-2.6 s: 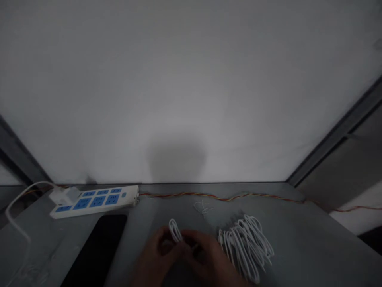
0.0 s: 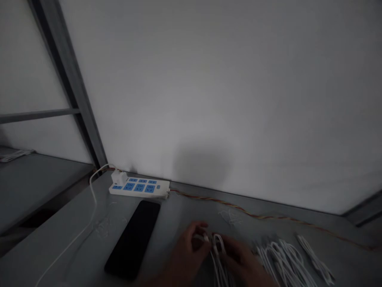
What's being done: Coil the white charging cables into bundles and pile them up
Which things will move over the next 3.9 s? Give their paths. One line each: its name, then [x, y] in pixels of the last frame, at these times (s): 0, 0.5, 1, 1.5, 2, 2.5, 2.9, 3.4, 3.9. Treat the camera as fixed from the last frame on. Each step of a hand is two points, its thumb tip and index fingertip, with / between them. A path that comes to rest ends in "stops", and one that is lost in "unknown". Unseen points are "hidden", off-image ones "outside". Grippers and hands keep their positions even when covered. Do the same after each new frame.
white charging cable: [218, 259] [213, 256] [207, 236] [207, 231] [208, 226] [210, 225] [211, 225] [210, 226] [208, 226]
left hand: [209, 240]/[207, 226] [212, 236]/[214, 236] [193, 214]/[195, 213] [191, 210]/[191, 207] [190, 214]/[192, 210] [192, 222]/[194, 220] [194, 228]/[198, 228] [191, 231]/[197, 229] [191, 233]/[196, 228]
right hand: [216, 250]/[208, 236] [216, 239]/[215, 242] [232, 227]/[230, 230] [232, 230]/[230, 226] [233, 235]/[232, 233] [233, 238]/[230, 235] [232, 237]/[230, 236] [231, 237]/[227, 234] [228, 236]/[224, 234]

